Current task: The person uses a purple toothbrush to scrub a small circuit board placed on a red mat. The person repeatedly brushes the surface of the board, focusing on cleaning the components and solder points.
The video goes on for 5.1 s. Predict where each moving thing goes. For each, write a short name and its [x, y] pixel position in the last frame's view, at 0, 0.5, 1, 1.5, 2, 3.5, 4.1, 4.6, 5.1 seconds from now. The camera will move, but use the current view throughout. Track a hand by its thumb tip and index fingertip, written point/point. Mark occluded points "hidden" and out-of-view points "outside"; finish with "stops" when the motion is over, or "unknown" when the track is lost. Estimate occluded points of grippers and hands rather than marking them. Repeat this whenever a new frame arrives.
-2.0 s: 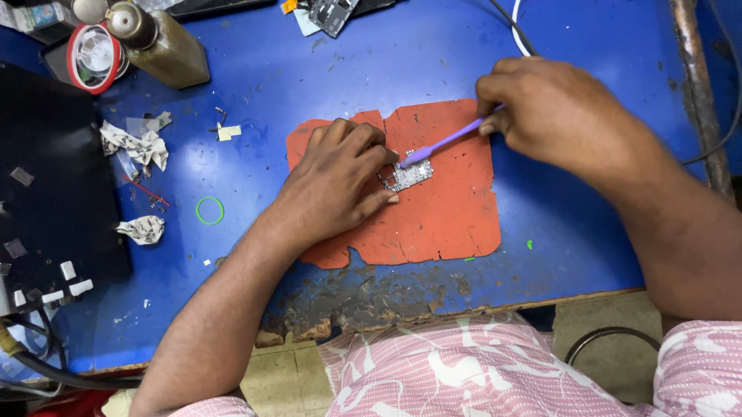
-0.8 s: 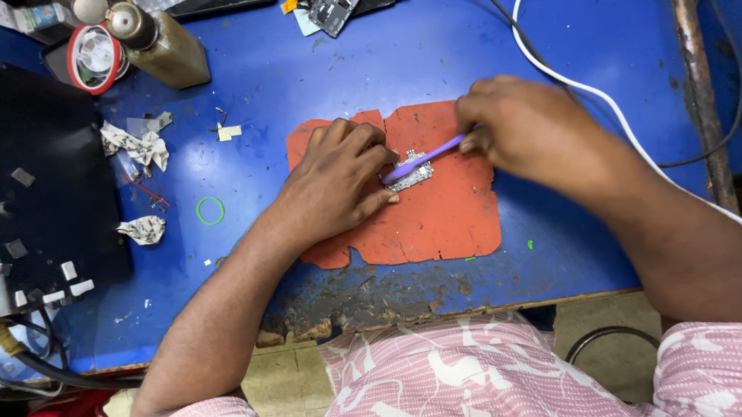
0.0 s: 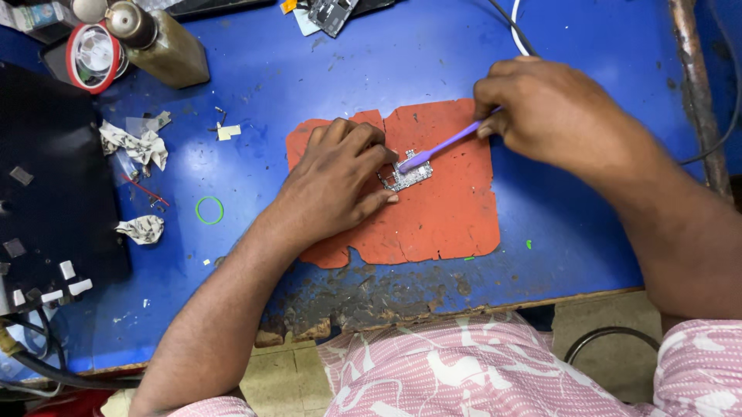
purple toothbrush: [454, 139] [438, 151] [458, 134] [441, 150] [458, 134] [438, 153] [449, 143] [445, 151] [448, 142]

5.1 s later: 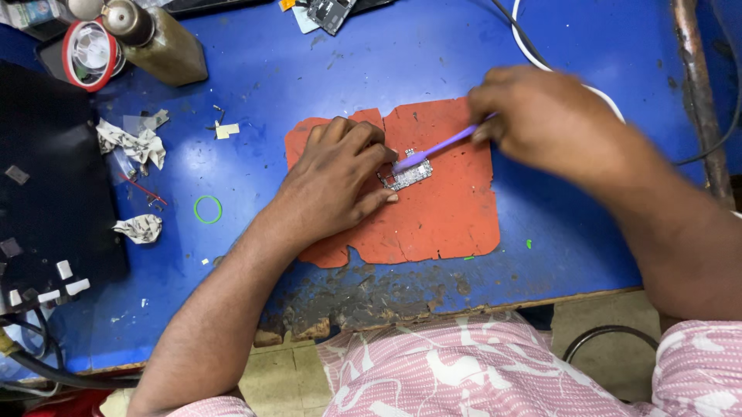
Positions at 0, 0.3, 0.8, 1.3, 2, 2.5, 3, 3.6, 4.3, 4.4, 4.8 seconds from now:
purple toothbrush: [449, 141] [455, 137] [439, 151] [454, 138] [453, 140] [442, 150] [447, 143] [433, 155] [440, 150] [439, 153] [447, 146]
right hand: [483, 129]/[478, 120] [486, 131]/[483, 123] [483, 134]/[478, 129] [481, 135]/[476, 124] [482, 130]/[476, 122] [479, 139]/[474, 131] [485, 136]/[478, 119] [467, 146]/[466, 131] [484, 135]/[474, 127] stops

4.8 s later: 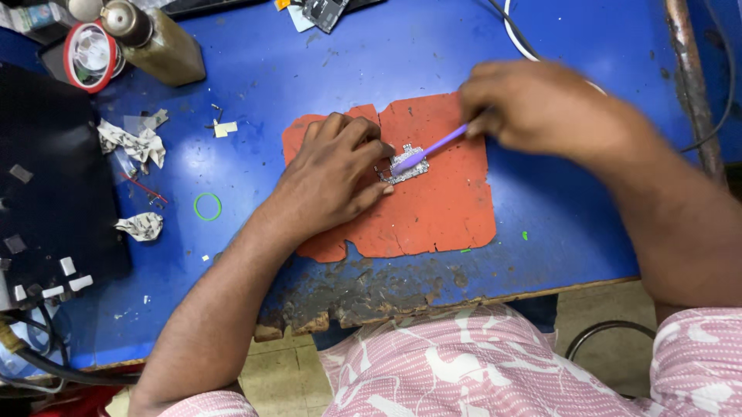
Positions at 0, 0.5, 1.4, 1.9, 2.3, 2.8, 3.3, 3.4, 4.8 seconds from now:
purple toothbrush: [445, 140] [453, 133] [456, 136] [437, 149] [438, 151] [460, 136] [438, 153] [451, 144] [463, 135]
right hand: [480, 130]/[470, 122] [487, 123]/[479, 114] [482, 128]/[475, 122] [476, 131]/[474, 125] [485, 131]/[477, 130] [489, 129]/[480, 120] [480, 135]/[476, 130] [482, 134]/[480, 125] [490, 131]/[486, 121]

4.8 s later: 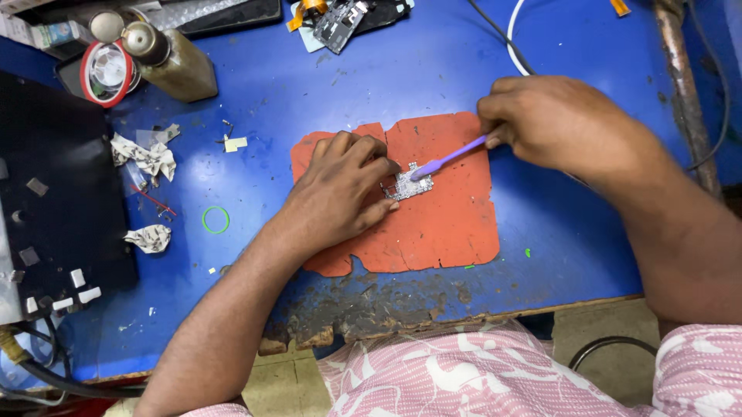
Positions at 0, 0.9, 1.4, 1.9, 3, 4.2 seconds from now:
purple toothbrush: [464, 151] [443, 163] [455, 154] [443, 164] [455, 157] [438, 171]
right hand: [490, 147]/[486, 137] [478, 151]/[478, 144] [485, 148]/[477, 139] [484, 148]/[479, 147] [484, 148]/[480, 139] [477, 152]/[475, 150]

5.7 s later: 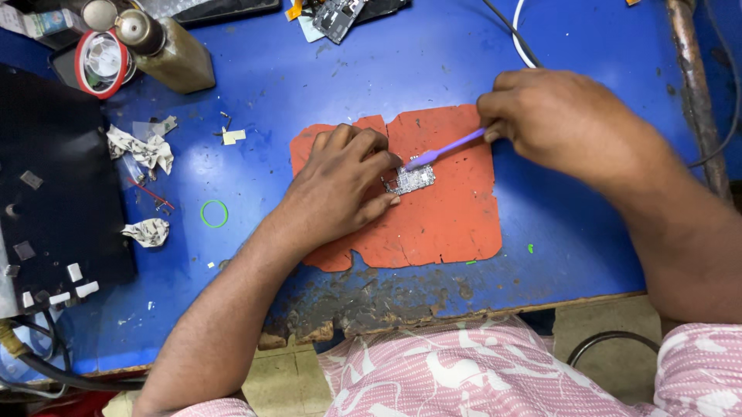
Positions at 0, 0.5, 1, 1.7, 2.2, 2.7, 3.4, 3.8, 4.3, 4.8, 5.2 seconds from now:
purple toothbrush: [460, 141] [441, 156] [463, 144] [463, 144] [441, 153] [461, 142] [457, 148] [435, 161] [453, 148] [440, 154] [443, 153]
right hand: [486, 138]/[486, 131] [485, 143]/[482, 139] [497, 135]/[495, 131] [491, 137]/[484, 133] [486, 131]/[478, 133] [492, 134]/[489, 130] [482, 139]/[479, 130] [481, 152]/[475, 141] [480, 141]/[476, 134] [492, 139]/[483, 137] [491, 133]/[486, 132]

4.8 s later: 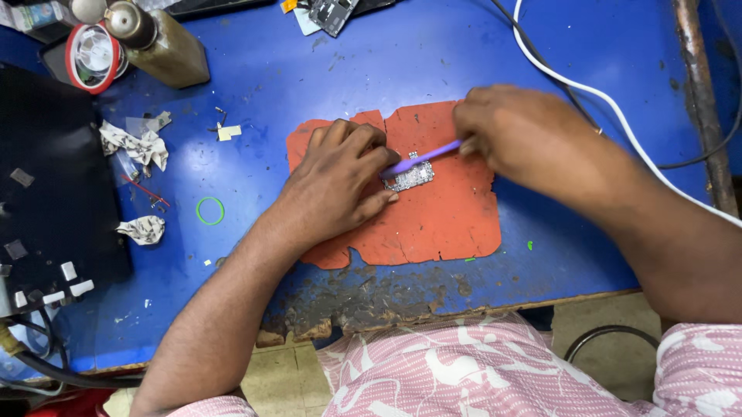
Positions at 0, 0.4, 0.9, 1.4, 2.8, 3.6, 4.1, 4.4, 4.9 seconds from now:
purple toothbrush: [439, 152] [442, 151] [457, 142] [450, 149] [458, 143] [441, 157] [457, 149] [447, 155] [450, 151]
right hand: [491, 137]/[483, 134] [490, 131]/[485, 130] [487, 133]/[482, 129] [496, 130]/[488, 132] [488, 138]/[486, 131] [493, 138]/[484, 137] [485, 141]/[482, 130] [479, 146]/[477, 139] [479, 142]/[477, 134]

